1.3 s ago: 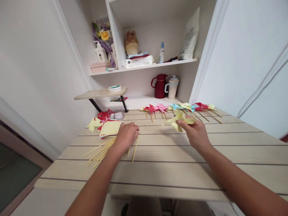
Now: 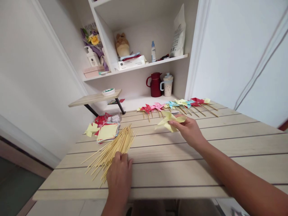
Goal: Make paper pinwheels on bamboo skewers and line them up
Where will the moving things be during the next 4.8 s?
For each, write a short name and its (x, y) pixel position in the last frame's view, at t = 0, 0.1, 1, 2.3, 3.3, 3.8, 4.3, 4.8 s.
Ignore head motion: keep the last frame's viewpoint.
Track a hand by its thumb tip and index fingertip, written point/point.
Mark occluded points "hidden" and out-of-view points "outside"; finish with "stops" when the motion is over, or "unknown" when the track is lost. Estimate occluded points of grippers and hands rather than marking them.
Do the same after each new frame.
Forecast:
yellow paper pinwheel: (169, 121) (168, 121) (169, 119) (168, 117) (177, 110) (180, 112) (177, 115) (177, 116)
bamboo skewer: (128, 150) (128, 150) (146, 147) (154, 134) (157, 126) (151, 129) stops
left hand: (129, 159)/(127, 160) (128, 160)/(128, 160) (140, 150)/(143, 152) (151, 135)/(153, 138) (156, 129)/(159, 131) (152, 126)/(155, 125) stops
right hand: (169, 122)/(170, 123) (169, 122)/(170, 123) (168, 121)/(169, 123) (167, 119)/(168, 118) (175, 113)/(177, 113) (179, 114)/(179, 113) (175, 116)/(174, 116) (174, 117)/(173, 117)

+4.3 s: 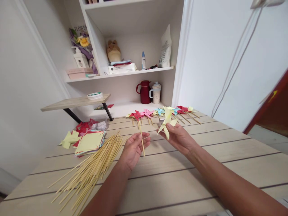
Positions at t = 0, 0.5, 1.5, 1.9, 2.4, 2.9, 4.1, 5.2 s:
yellow paper pinwheel: (167, 122) (167, 123) (165, 125) (165, 126) (164, 142) (162, 145) (161, 142) (162, 131)
bamboo skewer: (142, 138) (141, 137) (140, 140) (139, 140) (141, 139) (145, 137) (149, 137) (147, 135)
left hand: (144, 135)/(145, 134) (144, 135)/(143, 134) (144, 136)/(141, 137) (143, 135)/(141, 136) (143, 133)/(147, 136) (146, 135)/(149, 138) (150, 139)/(150, 137) (149, 135)/(149, 137)
right hand: (165, 124)/(164, 123) (165, 124)/(163, 124) (164, 126)/(162, 128) (164, 127)/(161, 129) (165, 140)/(162, 142) (167, 139)/(163, 141) (165, 139)/(159, 141) (161, 132)/(158, 132)

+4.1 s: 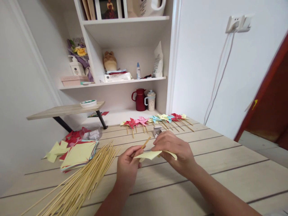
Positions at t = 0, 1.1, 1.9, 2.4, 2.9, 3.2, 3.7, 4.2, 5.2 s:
yellow paper pinwheel: (154, 154) (155, 141) (160, 133) (159, 153) (158, 157) (158, 156) (158, 156) (158, 157) (156, 157)
bamboo skewer: (143, 148) (141, 145) (141, 146) (143, 147) (147, 149) stops
left hand: (144, 150)/(144, 147) (142, 146)/(143, 148) (140, 145)/(141, 145) (142, 148)/(145, 147) (146, 150)/(146, 150) (147, 152)/(147, 151) (146, 153)/(148, 152) (146, 152)/(147, 151) (143, 151)/(147, 149)
right hand: (158, 150)/(152, 152) (154, 142)/(152, 143) (158, 136)/(156, 137) (163, 148)/(157, 148) (164, 149)/(157, 150) (164, 149)/(157, 150) (164, 149)/(157, 149) (163, 150)/(156, 150) (162, 154)/(154, 154)

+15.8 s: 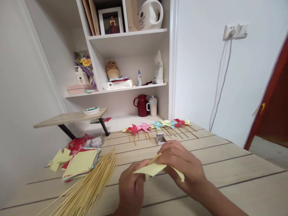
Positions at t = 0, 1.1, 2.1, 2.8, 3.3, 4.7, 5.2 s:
yellow paper pinwheel: (156, 169) (161, 158) (160, 156) (160, 158) (161, 151) (148, 151) (151, 149)
bamboo skewer: (152, 161) (143, 154) (145, 156) (149, 158) (148, 159) (145, 144) (149, 146)
left hand: (142, 168)/(152, 162) (143, 155)/(144, 153) (145, 155)/(149, 163) (148, 159)/(151, 168) (147, 158)/(150, 161) (145, 144)/(148, 147) (147, 148)/(152, 150)
right hand: (166, 162)/(156, 165) (162, 152)/(161, 153) (154, 153)/(156, 157) (154, 154)/(157, 157) (156, 149)/(158, 151) (152, 147)/(146, 148) (158, 146)/(151, 143)

